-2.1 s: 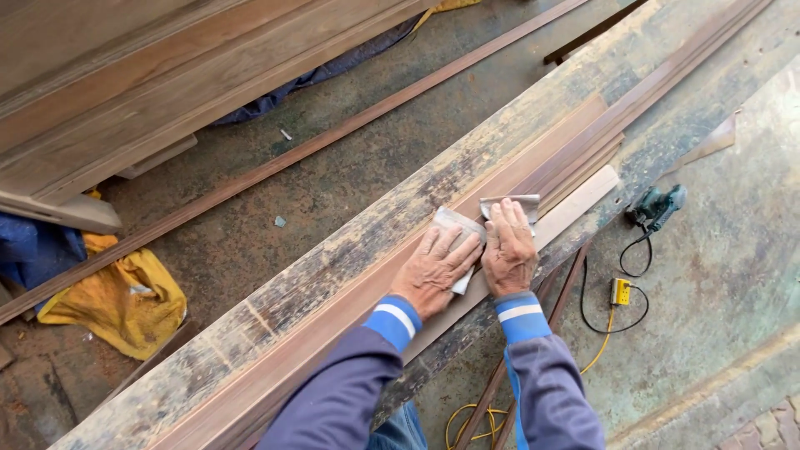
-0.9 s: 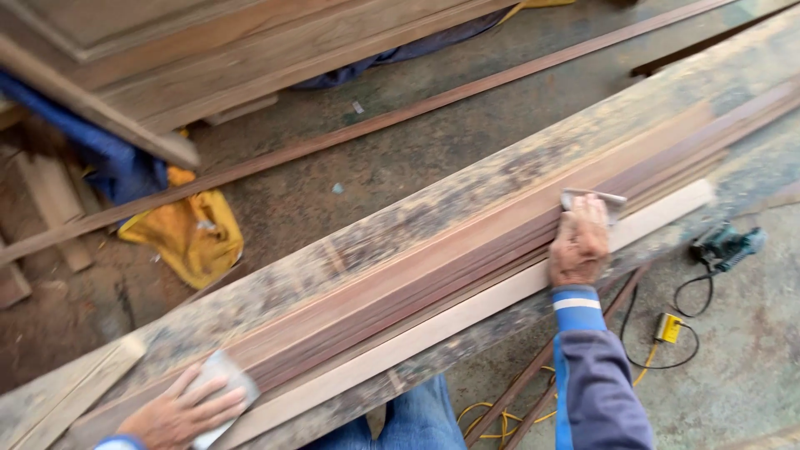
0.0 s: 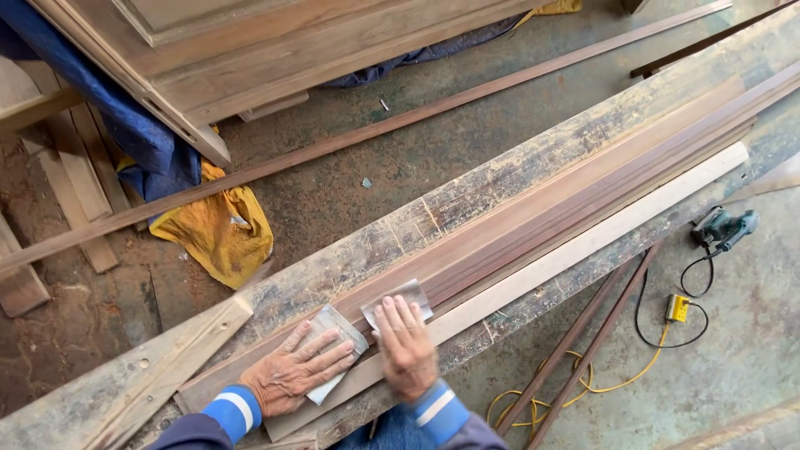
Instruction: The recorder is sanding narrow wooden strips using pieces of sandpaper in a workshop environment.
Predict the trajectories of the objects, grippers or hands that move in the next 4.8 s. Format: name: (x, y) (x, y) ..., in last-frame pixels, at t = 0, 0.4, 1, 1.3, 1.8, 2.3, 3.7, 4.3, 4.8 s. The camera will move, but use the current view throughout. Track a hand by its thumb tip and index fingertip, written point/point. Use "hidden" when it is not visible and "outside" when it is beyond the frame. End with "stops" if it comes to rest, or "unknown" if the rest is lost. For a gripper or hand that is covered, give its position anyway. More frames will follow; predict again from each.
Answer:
pale grey sandpaper piece: (332, 346) (281, 373) (274, 378) (274, 382) (270, 386) (265, 375) (303, 359) (455, 256) (402, 284)
folded grey-brown sandpaper piece: (398, 306) (455, 275) (387, 326) (493, 267) (464, 276) (600, 180) (581, 179) (579, 187) (666, 145)
long dark brown wooden strip: (550, 226) (536, 236) (517, 235) (517, 236) (527, 239) (552, 220) (376, 303) (428, 275) (625, 174)
left hand: (309, 387)/(352, 356) (258, 412)/(296, 384) (256, 420)/(292, 392) (254, 421)/(290, 393) (249, 424)/(286, 398) (269, 413)/(292, 388) (320, 376)/(340, 343) (457, 290)/(476, 260) (409, 297)/(423, 296)
right hand: (404, 315)/(394, 297) (439, 290)/(436, 271) (387, 336)/(383, 321) (463, 280)/(460, 267) (442, 285)/(444, 274) (584, 185)/(587, 173) (568, 197)/(567, 185) (563, 197)/(561, 190) (637, 146)/(624, 148)

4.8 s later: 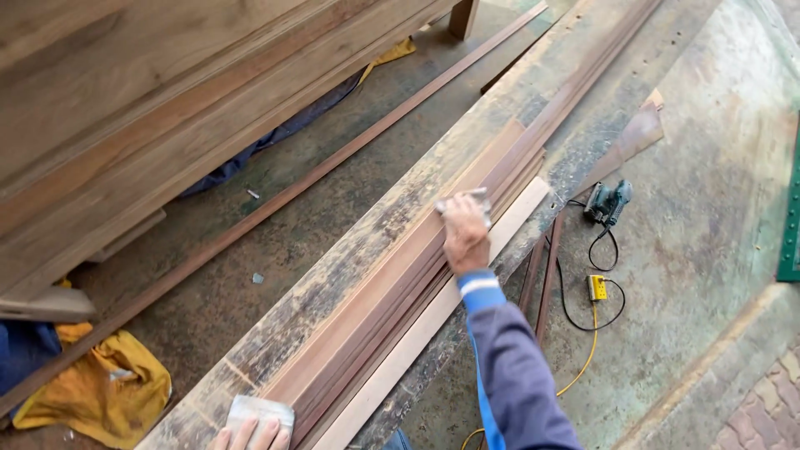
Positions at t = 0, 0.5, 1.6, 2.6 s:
pale grey sandpaper piece: (260, 420) (260, 423) (373, 323) outside
folded grey-brown sandpaper piece: (464, 205) (424, 266) (463, 261) (428, 278)
long dark brown wooden strip: (444, 238) (458, 234) (503, 205) (455, 241)
left hand: (276, 428)/(283, 427) (275, 431)/(282, 430) (382, 354)/(394, 318) outside
right hand: (439, 213)/(432, 215) (411, 273)/(396, 273) (453, 275)/(447, 263) (407, 290)/(413, 272)

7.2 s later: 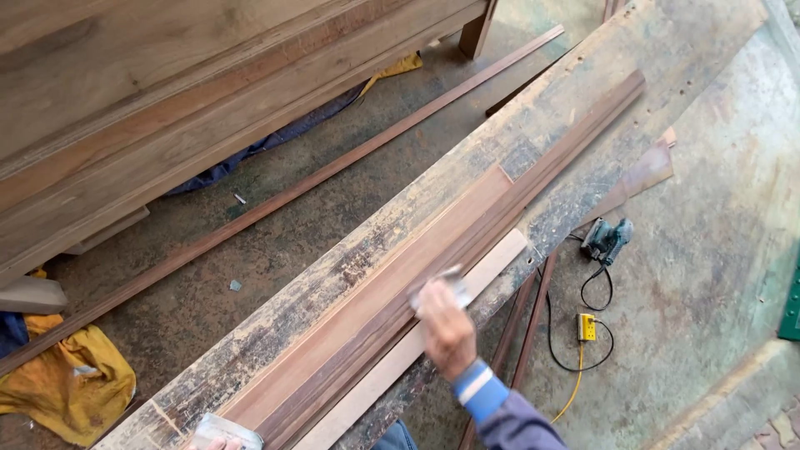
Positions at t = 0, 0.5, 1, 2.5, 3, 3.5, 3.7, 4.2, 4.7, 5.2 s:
pale grey sandpaper piece: (226, 436) (236, 425) (238, 443) hidden hidden (237, 431) (237, 435) (238, 445) (244, 434) outside
folded grey-brown sandpaper piece: (440, 291) (362, 362) (377, 344) (399, 312) (394, 320) (367, 338) (491, 207) (469, 236) (388, 309) (368, 338)
long dark brown wooden strip: (406, 304) (411, 294) (396, 311) (412, 297) (418, 286) (418, 289) (413, 289) (408, 294) (390, 310) (363, 338)
right hand: (418, 302)/(414, 297) (365, 374)/(356, 353) (365, 356)/(364, 344) (380, 328)/(376, 336) (392, 321)/(383, 321) (362, 358)/(353, 351) (462, 220)/(457, 225) (453, 243)/(447, 245) (370, 319)/(370, 315) (355, 342)/(353, 340)

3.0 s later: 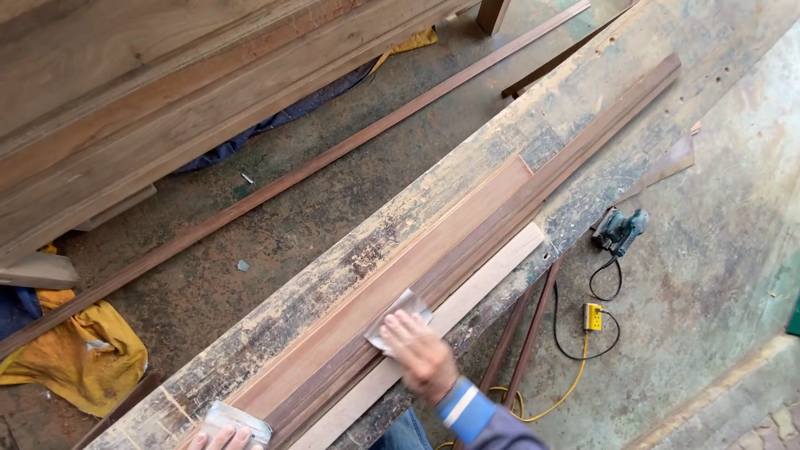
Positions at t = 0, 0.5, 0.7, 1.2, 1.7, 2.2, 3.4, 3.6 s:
pale grey sandpaper piece: hidden (237, 425) (236, 429) (237, 440) (244, 429) outside outside outside
folded grey-brown sandpaper piece: (399, 323) (371, 339) (503, 210) (479, 239) (393, 311) (371, 339) (286, 445) (374, 362)
long dark brown wooden strip: (425, 289) (423, 289) (419, 291) (414, 295) (395, 312) (366, 339) (353, 341) (354, 345)
right hand: (397, 324)/(388, 323) (365, 360)/(355, 352) (472, 222)/(467, 227) (462, 245)/(456, 247) (375, 321)/(374, 316) (358, 343)/(357, 340) (274, 446)/(277, 436) (356, 365)/(355, 362)

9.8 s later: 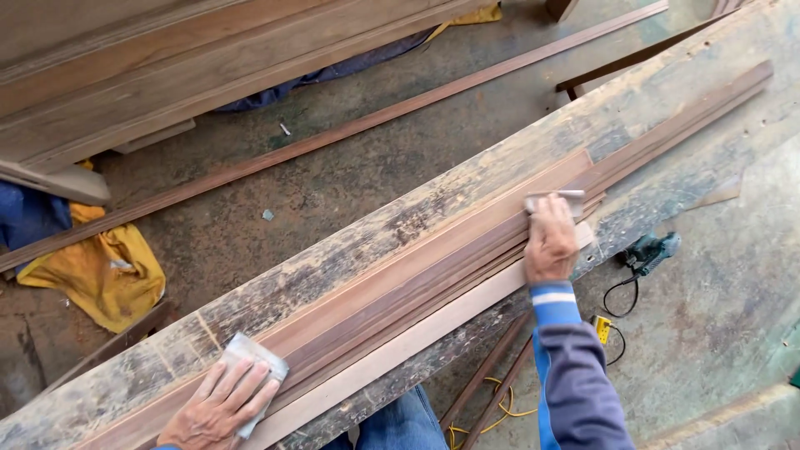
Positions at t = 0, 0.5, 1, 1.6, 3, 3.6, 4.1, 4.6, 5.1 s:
pale grey sandpaper piece: (254, 374) (264, 362) (158, 434) (157, 427) (142, 445) (158, 426) (155, 432) (152, 422) hidden
folded grey-brown sandpaper piece: (554, 205) (510, 228) (335, 327) (250, 410) (320, 380) (401, 321) (336, 361) (378, 324) (452, 274)
long dark brown wooden strip: (444, 273) (437, 272) (415, 280) (405, 293) (386, 314) (401, 294) (389, 294) (407, 277) (427, 285)
left hand: (254, 420)/(272, 381) (264, 403)/(283, 366) outside/(184, 437) outside/(182, 436) outside outside/(177, 437) outside/(173, 439) outside/(167, 436) unknown
right hand: (515, 223)/(507, 225) (475, 240)/(468, 236) (314, 345)/(311, 332) (254, 419)/(246, 401) (297, 385)/(296, 382) (363, 330)/(368, 315) (318, 365)/(319, 352) (358, 329)/(357, 317) (430, 287)/(429, 274)

